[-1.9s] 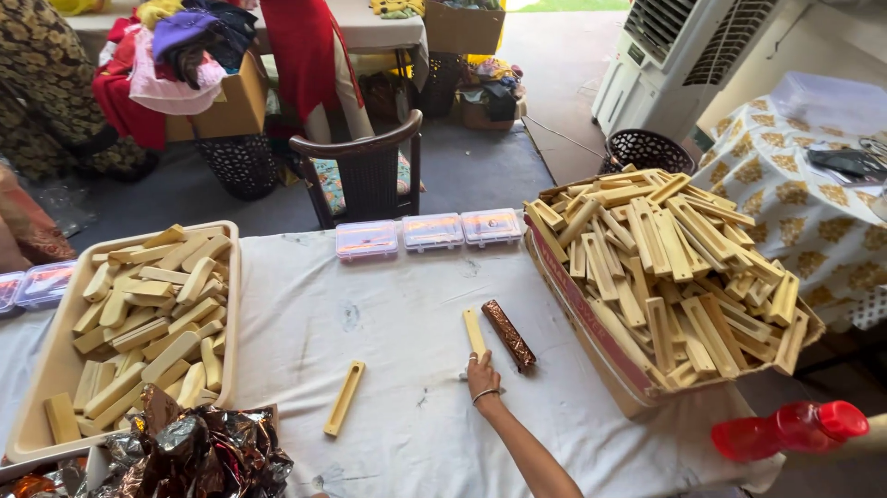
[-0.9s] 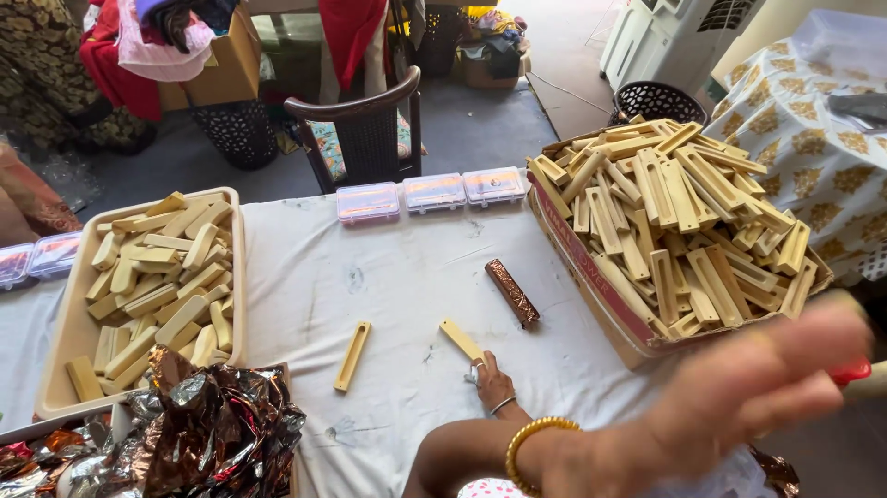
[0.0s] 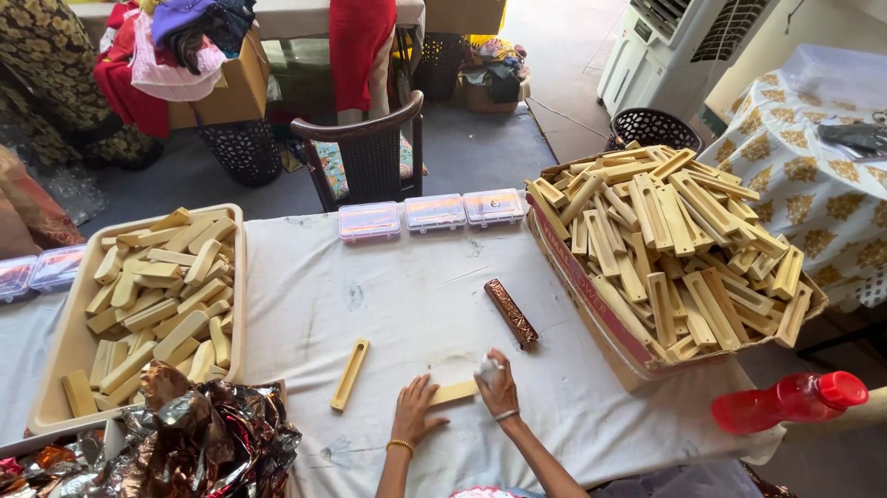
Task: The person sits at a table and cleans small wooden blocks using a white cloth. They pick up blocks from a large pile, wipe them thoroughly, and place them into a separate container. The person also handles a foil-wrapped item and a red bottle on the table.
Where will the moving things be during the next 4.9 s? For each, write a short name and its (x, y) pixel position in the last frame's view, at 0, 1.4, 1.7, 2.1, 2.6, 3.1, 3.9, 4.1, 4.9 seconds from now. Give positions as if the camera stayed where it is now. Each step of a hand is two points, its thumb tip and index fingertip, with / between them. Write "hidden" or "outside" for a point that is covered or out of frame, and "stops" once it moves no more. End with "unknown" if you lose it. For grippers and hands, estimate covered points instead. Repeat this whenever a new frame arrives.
slotted wooden block: (453, 393) (435, 386) (452, 378) (456, 377) (435, 382) (435, 385) (455, 377) (447, 378) (443, 377)
white cloth: (486, 371) (458, 363) (436, 377) (429, 375) (456, 365) (467, 364) (430, 381) (447, 369) (430, 379)
left hand: (446, 415)/(438, 384) (433, 399)/(414, 381) (427, 402)/(413, 382) (422, 400)/(413, 384) (426, 397)/(412, 381) (427, 400)/(410, 386) (422, 404)/(412, 382) (424, 401)/(413, 385) (427, 398)/(419, 387)
right hand: (472, 374)/(484, 355) (444, 378)/(451, 354) (431, 396)/(430, 369) (423, 387)/(423, 367) (447, 387)/(443, 357) (441, 391)/(450, 360) (425, 400)/(417, 379) (446, 387)/(436, 372) (435, 403)/(422, 385)

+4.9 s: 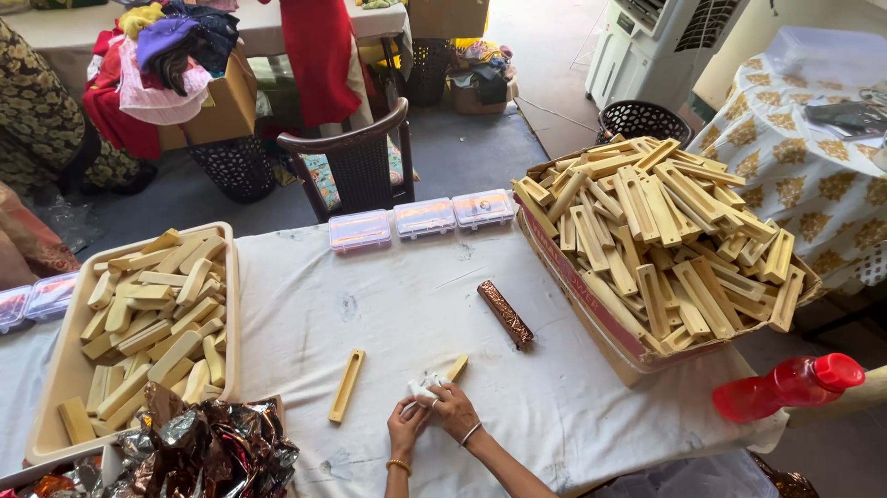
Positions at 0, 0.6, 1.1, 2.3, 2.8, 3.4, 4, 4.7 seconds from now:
white cloth: (427, 386) (443, 367) (439, 364) (454, 364) (446, 370) (425, 389) (428, 393) (447, 388)
left hand: (426, 405)/(417, 394) (407, 392)/(412, 391) (414, 397)/(416, 393) (417, 405)/(412, 393) (421, 408)/(414, 393) (417, 402)/(417, 391) (414, 400)/(413, 386) (412, 396)/(413, 386)
right hand: (433, 409)/(419, 392) (419, 404)/(412, 382) (449, 363)/(446, 347) (439, 369)/(431, 364) (452, 378)/(431, 361) (430, 395)/(416, 374) (440, 397)/(429, 386) (454, 380)/(450, 372)

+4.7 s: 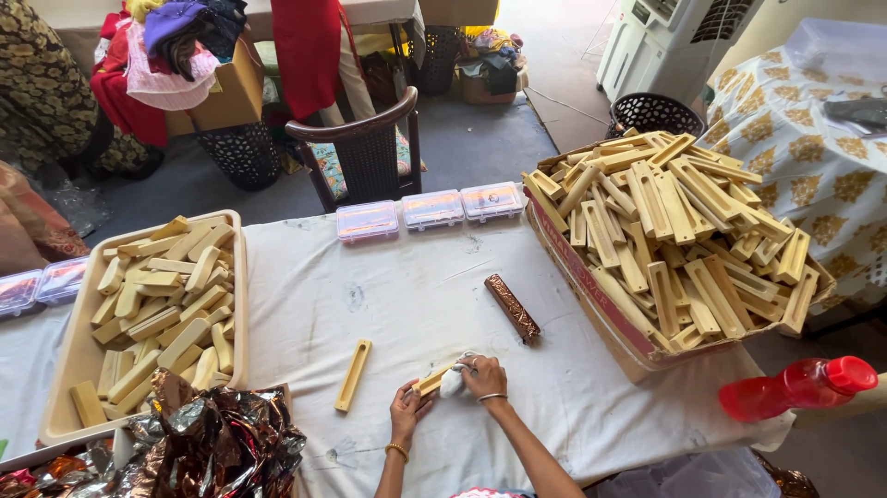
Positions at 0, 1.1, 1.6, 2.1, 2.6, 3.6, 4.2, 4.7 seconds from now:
slotted wooden block: (438, 379) (452, 370) (456, 377) (445, 377) (456, 379) (445, 385) stops
white cloth: (453, 379) (439, 392) (440, 402) (462, 383) (442, 395) (427, 401) (426, 396) (454, 387)
right hand: (460, 371)/(456, 364) (444, 410)/(434, 384) (445, 402)/(439, 388) (470, 374)/(463, 364) (447, 399)/(440, 392) (429, 406)/(432, 397) (421, 414)/(427, 401) (446, 393)/(450, 383)

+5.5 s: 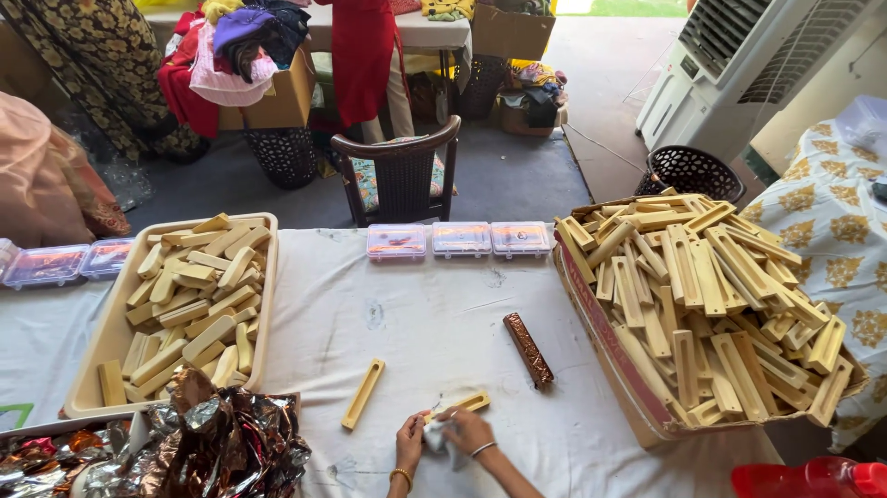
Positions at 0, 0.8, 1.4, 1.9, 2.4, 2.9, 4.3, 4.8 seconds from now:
slotted wooden block: (456, 409) (455, 413) (456, 421) (421, 369) (469, 388) (460, 419) (464, 426) (458, 416)
white cloth: (439, 436) (463, 429) (476, 430) (476, 366) (482, 368) (468, 392) (473, 393) (453, 413)
left hand: (423, 407)/(431, 404) (427, 416)/(434, 411) (438, 419)/(440, 420) (423, 388)/(433, 393) (465, 406)/(473, 423) (449, 434)/(450, 460) (459, 436)/(457, 465) (442, 432)/(451, 462)
right hand: (444, 430)/(442, 416) (470, 410)/(469, 406) (480, 414)/(476, 404) (491, 375)/(488, 364) (511, 359)/(483, 351) (463, 382)/(457, 383) (472, 373)/(465, 370) (449, 400)/(446, 392)

